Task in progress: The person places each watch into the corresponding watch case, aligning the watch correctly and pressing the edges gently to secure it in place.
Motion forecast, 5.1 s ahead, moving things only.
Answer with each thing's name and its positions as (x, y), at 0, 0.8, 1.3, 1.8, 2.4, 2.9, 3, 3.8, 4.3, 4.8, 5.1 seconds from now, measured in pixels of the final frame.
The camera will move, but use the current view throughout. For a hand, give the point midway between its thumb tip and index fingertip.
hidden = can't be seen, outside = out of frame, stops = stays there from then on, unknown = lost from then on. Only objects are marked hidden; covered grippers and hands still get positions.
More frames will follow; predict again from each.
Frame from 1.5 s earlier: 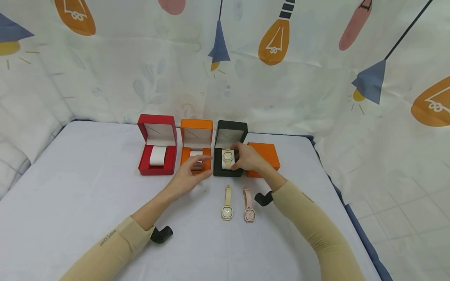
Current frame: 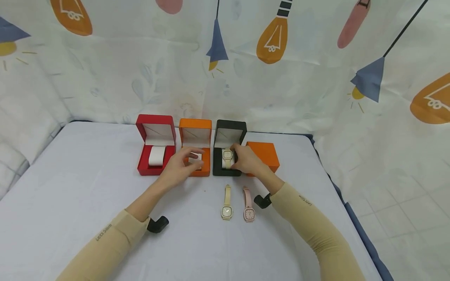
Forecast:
right hand: (223, 159) (228, 159) (234, 174) (242, 194) (244, 202) (241, 205) (242, 208) (245, 217) (243, 214) (239, 208) (237, 207)

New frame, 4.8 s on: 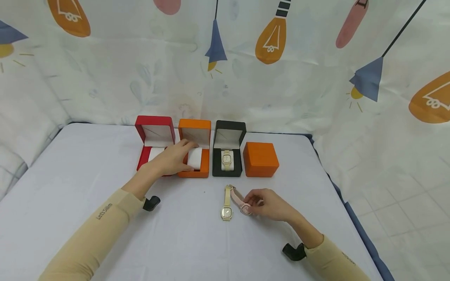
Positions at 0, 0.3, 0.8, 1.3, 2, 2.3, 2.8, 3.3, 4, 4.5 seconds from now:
pink watch: (244, 207) (245, 206) (245, 205) (247, 196) (244, 190) (243, 188) (241, 185) (237, 182) (230, 183) (225, 184)
white watch cushion: (195, 158) (195, 159) (195, 159) (195, 158) (195, 157) (195, 157) (200, 162) (206, 170) (212, 177) (213, 180)
left hand: (188, 159) (189, 160) (189, 159) (189, 159) (188, 158) (187, 157) (192, 162) (197, 170) (204, 177) (206, 180)
right hand: (239, 209) (237, 208) (237, 205) (239, 198) (237, 187) (236, 184) (235, 181) (230, 179) (223, 178) (219, 179)

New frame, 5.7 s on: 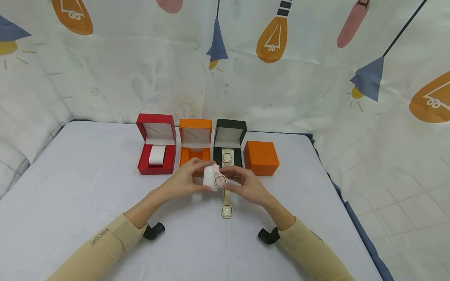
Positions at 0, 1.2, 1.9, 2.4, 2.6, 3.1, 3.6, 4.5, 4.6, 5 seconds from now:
left hand: (206, 178) (202, 171) (202, 170) (202, 170) (203, 170) (205, 173) stops

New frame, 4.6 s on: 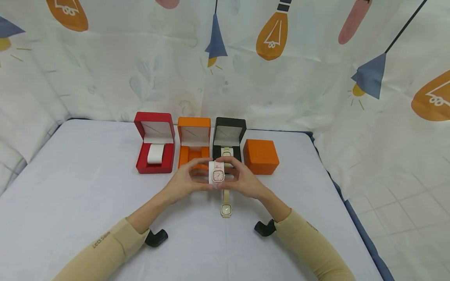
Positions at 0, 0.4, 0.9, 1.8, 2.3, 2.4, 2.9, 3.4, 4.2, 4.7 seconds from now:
pink watch: (218, 176) (218, 174) (217, 174) (211, 168) (203, 162) (201, 161) (195, 156) stops
white watch cushion: (216, 175) (216, 174) (215, 174) (210, 169) (202, 163) (201, 162) (195, 158) stops
left hand: (204, 174) (206, 175) (205, 175) (201, 169) (193, 163) (191, 161) (185, 157) (186, 156) (185, 157) (190, 150)
right hand: (209, 174) (209, 173) (208, 173) (210, 168) (211, 170) (211, 170) (212, 171) (213, 170) (216, 164) (228, 147)

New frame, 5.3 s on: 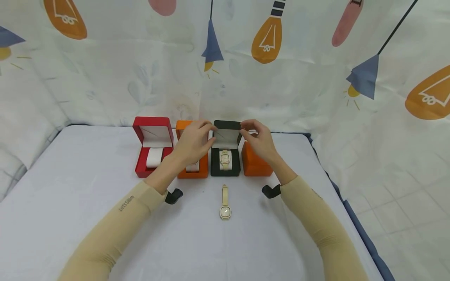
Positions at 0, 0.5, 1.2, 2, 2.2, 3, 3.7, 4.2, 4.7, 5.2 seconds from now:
dark green watch case: (226, 148) (226, 149) (226, 149) (226, 151) (227, 151) (226, 155) stops
left hand: (209, 135) (213, 125) (214, 126) (216, 130) (217, 132) (219, 141) (219, 149) (218, 156) (217, 160) (214, 165)
right hand: (234, 127) (233, 117) (227, 123) (228, 128) (228, 130) (228, 141) (226, 149) (225, 156) (224, 160) (224, 163)

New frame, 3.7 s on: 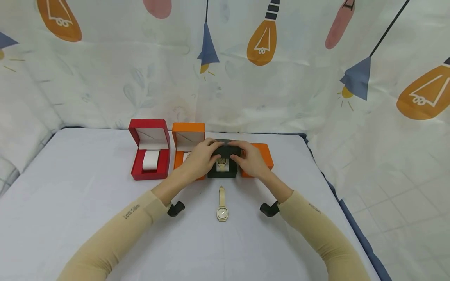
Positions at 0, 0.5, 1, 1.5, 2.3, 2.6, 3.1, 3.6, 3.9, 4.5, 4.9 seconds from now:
left hand: (215, 150) (214, 157) (213, 161) (211, 166) (188, 144) (183, 135) (181, 129) (178, 128) (176, 127) (176, 130) (176, 135)
right hand: (222, 150) (222, 157) (221, 161) (221, 164) (208, 143) (200, 134) (193, 125) (188, 125) (187, 125) (186, 130) (187, 135)

